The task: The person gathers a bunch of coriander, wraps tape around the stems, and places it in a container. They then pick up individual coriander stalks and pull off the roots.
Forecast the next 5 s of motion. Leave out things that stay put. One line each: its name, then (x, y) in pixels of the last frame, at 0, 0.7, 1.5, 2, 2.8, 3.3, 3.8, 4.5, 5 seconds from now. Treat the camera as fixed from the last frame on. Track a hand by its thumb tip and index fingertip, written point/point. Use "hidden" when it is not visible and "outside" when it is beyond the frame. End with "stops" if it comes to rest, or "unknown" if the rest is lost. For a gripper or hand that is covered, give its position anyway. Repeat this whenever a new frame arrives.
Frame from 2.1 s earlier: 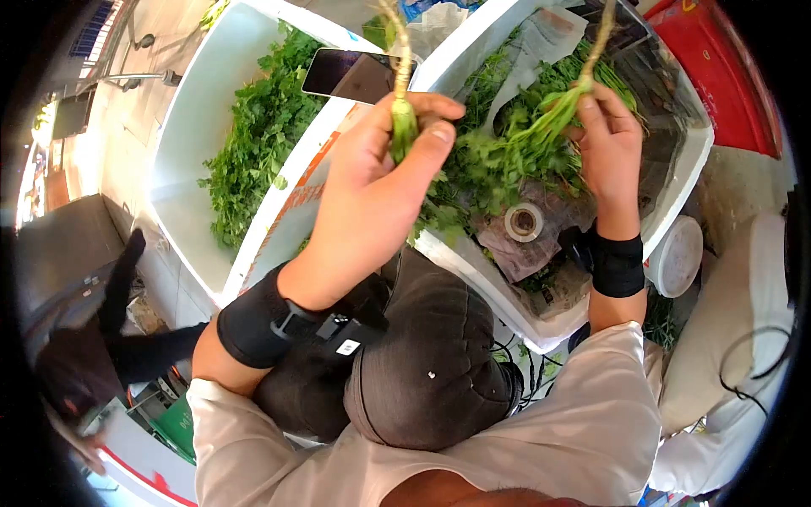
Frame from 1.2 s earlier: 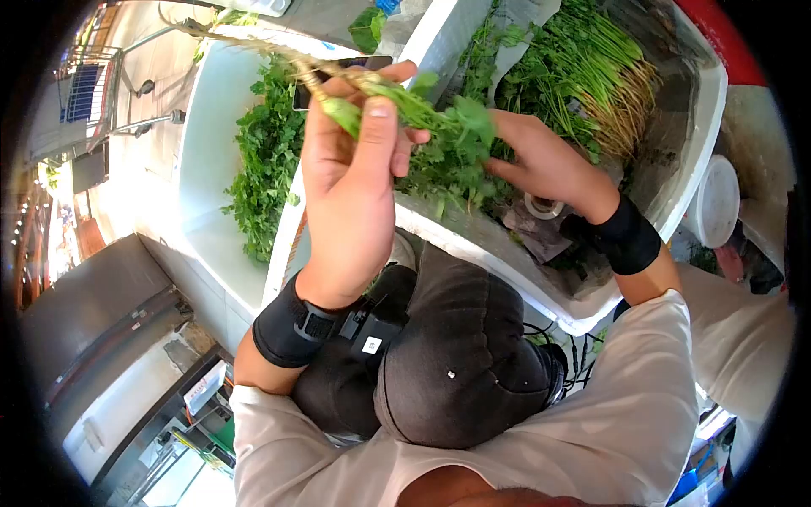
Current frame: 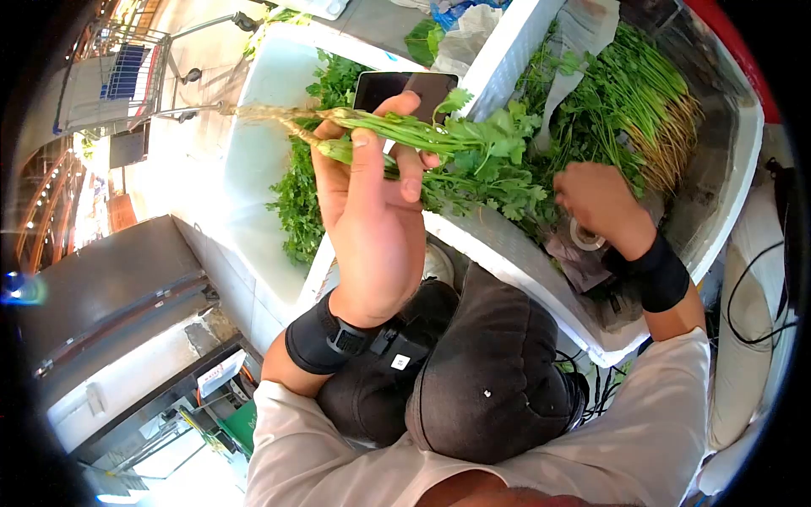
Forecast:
coriander bunch with roots: (340, 151) (485, 162) (492, 176) (500, 183) (507, 187) (506, 206) (490, 186) (436, 150) (458, 170)
thick coriander stalk with root: (412, 131) (527, 165) (527, 182) (530, 193) (534, 185) (537, 209) (528, 177) (487, 171) (525, 167)
left hand: (354, 128)/(366, 98) (513, 159)/(525, 138) (528, 171)/(527, 171) (530, 186)/(526, 179) (534, 192)/(528, 184) (534, 223)/(531, 214) (529, 184)/(532, 174) (462, 123)/(484, 134) (504, 141)/(522, 140)
right hand: (572, 198)/(562, 181) (538, 183)/(536, 149) (543, 178)/(541, 163) (544, 185)/(536, 165) (557, 173)/(547, 151) (598, 107)/(596, 95) (544, 183)/(536, 163) (543, 248)/(532, 227) (545, 180)/(535, 148)

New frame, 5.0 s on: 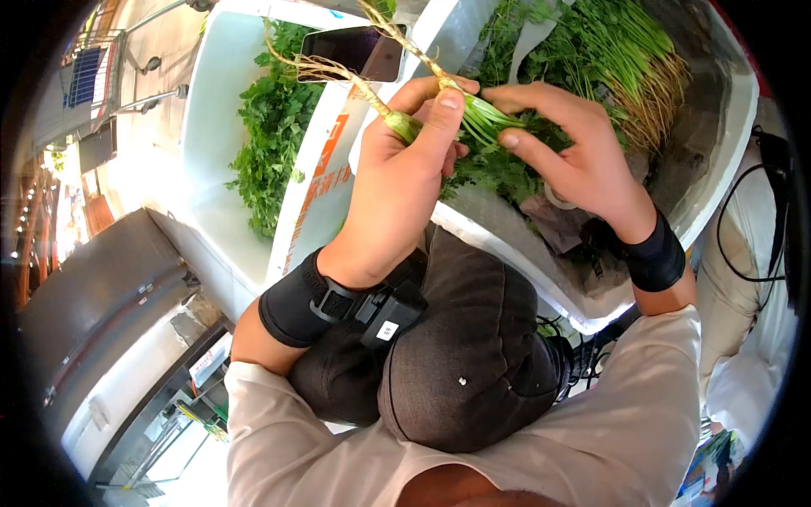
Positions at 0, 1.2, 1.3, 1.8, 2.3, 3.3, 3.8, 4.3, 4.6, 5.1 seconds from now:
coriander bunch with roots: (400, 125) (423, 138) (428, 141) (435, 145) (455, 160) (475, 173) (466, 161) (425, 147) (373, 134) (350, 129)
thick coriander stalk with root: (482, 118) (482, 139) (483, 139) (485, 147) (509, 180) (530, 191) (511, 176) (489, 153) (458, 131) (451, 117)
left hand: (452, 87)/(478, 86) (469, 116)/(484, 120) (475, 121)/(490, 125) (480, 129)/(490, 128) (499, 148)/(504, 153) (521, 172)/(523, 168) (514, 153)/(521, 165) (478, 127)/(496, 145) (402, 84)/(452, 94) (375, 76)/(425, 81)
right hand: (508, 131)/(495, 96) (526, 157)/(504, 142) (523, 159)/(503, 145) (516, 161)/(506, 148) (518, 139)/(506, 121) (551, 140)/(551, 118) (533, 144)/(532, 123) (579, 71)/(571, 44) (535, 93)/(524, 77) (528, 118)/(510, 103)

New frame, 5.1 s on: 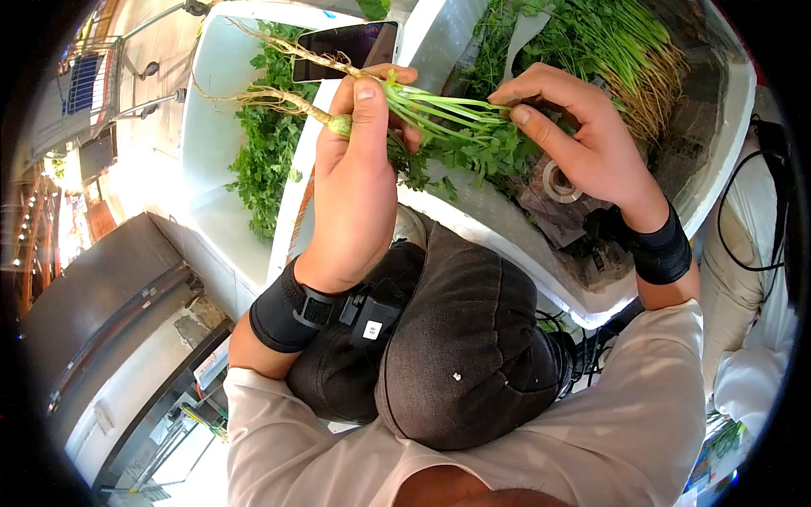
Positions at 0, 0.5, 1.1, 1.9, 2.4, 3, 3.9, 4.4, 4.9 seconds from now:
coriander bunch with roots: (341, 125) (343, 121) (343, 130) (343, 154) (330, 152) (408, 146) (359, 123) (403, 133) (404, 139)
thick coriander stalk with root: (441, 110) (441, 119) (440, 116) (448, 109) (436, 111) (464, 156) (455, 117) (480, 99) (477, 105)
left hand: (363, 72)/(414, 76) (363, 78)/(404, 81) (362, 78)/(398, 82) (370, 94)/(420, 60) (351, 91)/(387, 61) (437, 104)/(477, 102) (389, 78)/(424, 74) (459, 105)/(466, 90) (469, 124)/(464, 135)
right hand: (520, 109)/(501, 95) (524, 103)/(504, 83) (526, 121)/(506, 97) (518, 116)/(512, 87) (527, 89)/(532, 79) (543, 86)/(540, 83) (500, 148)/(483, 115) (514, 132)/(488, 118) (513, 136)/(499, 131)

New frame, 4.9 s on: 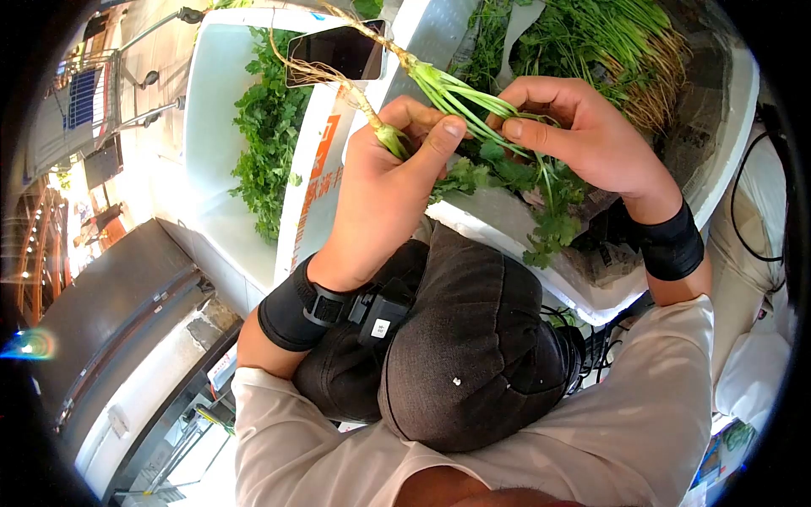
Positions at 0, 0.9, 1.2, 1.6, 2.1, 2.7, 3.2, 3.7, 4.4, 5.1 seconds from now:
coriander bunch with roots: (393, 142) (348, 142) (377, 140) (377, 142) (358, 146) (375, 144) (387, 131) (401, 132) (430, 141) (421, 147)
thick coriander stalk with root: (466, 101) (557, 22) (544, 12) (458, 110) (388, 118) (391, 116) (399, 105) (405, 107) (442, 122) (423, 135)
left hand: (458, 122)/(454, 133) (396, 110)/(405, 121) (429, 125)/(433, 98) (415, 101)/(453, 64) (302, 99)/(358, 81) (326, 90)/(376, 92) (411, 91)/(442, 93) (422, 95)/(448, 95) (413, 87)/(452, 105) (395, 88)/(431, 118)
right hand: (505, 132)/(491, 127) (585, 43)/(569, 23) (558, 44)/(547, 30) (493, 138)/(470, 118) (486, 159)/(465, 113) (495, 132)/(474, 90) (485, 178)/(486, 124) (490, 158)/(482, 128) (485, 176)/(477, 156) (489, 183)/(475, 163)

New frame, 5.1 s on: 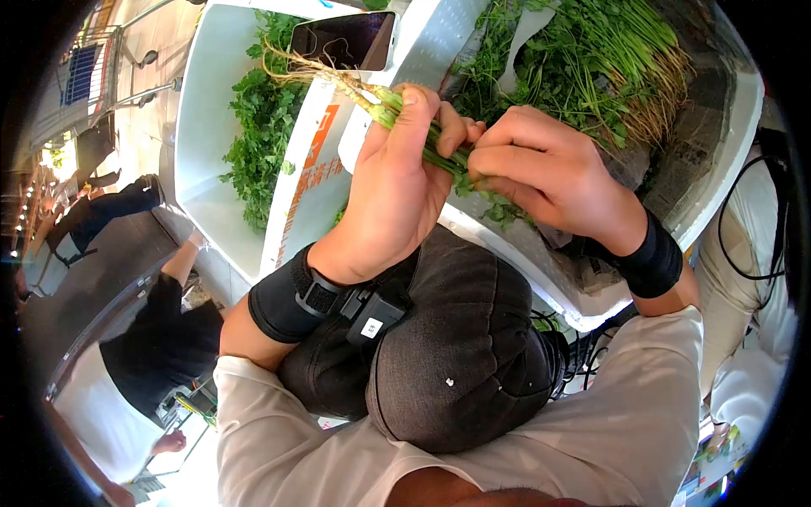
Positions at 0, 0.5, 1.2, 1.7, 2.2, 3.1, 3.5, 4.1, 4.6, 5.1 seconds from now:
coriander bunch with roots: (424, 142) (398, 126) (386, 127) (349, 127) (378, 138) (372, 103) (402, 113) (425, 116) (448, 134) (418, 118)
thick coriander stalk with root: (428, 129) (406, 116) (390, 112) (373, 95) (408, 96) (380, 79) (409, 94) (433, 102) (462, 122) (428, 107)
thin coriander stalk with root: hidden hidden (554, 120) (554, 120) (554, 120) (501, 109) (506, 100) (489, 96) (510, 135) (492, 109)
left hand: (404, 80)/(438, 113) (334, 53)/(370, 95) (336, 65)/(374, 84) (358, 79)/(425, 106) (393, 118)/(447, 81) (392, 83)/(421, 103) (450, 99)/(456, 94) (487, 121)/(483, 111) (502, 144)/(498, 137) (480, 110)/(485, 99)
right hand: (490, 183)/(479, 162) (500, 225)/(491, 224) (565, 178)/(544, 144) (572, 91)/(574, 72) (581, 116)/(575, 97) (544, 110)/(540, 96) (538, 92)/(539, 82) (523, 136)/(517, 53) (575, 68)/(568, 47) (511, 138)/(501, 95)

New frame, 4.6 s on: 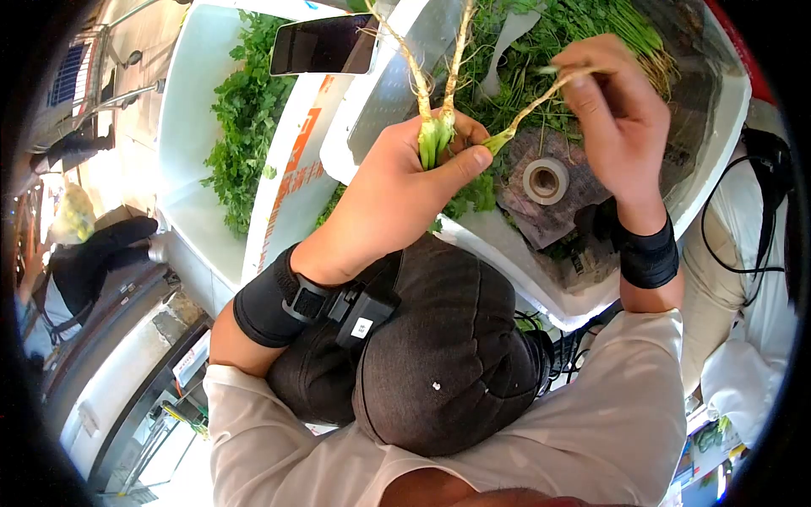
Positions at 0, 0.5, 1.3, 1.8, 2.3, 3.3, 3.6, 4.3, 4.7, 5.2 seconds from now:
coriander bunch with roots: (432, 139) (403, 124) (405, 125) (402, 122) (417, 132) (424, 137) (435, 143) (407, 133) (392, 124) (398, 129)
thick coriander stalk with root: (446, 127) (414, 113) (413, 113) (410, 113) (427, 119) (435, 127) (448, 134) (419, 122) (402, 113) (407, 114)
thin coriander stalk with root: (497, 142) (480, 116) (480, 111) (480, 110) (486, 115) (494, 128) (507, 138) (485, 123) (478, 111) (465, 99)
left hand: (486, 149)/(482, 142) (466, 116)/(471, 105) (471, 117)/(465, 112) (464, 109)/(465, 112) (475, 125)/(476, 117) (485, 121)/(490, 107) (498, 137)/(507, 124) (475, 114)/(480, 106) (464, 101)/(470, 94) (466, 123)/(465, 91)
right hand: (562, 75)/(556, 53) (495, 144)/(487, 100) (500, 135)/(496, 99) (510, 124)/(502, 101) (512, 122)/(516, 103) (507, 139)/(506, 120) (515, 140)/(516, 117) (547, 88)/(531, 71) (503, 146)/(511, 126) (515, 124)/(521, 107)

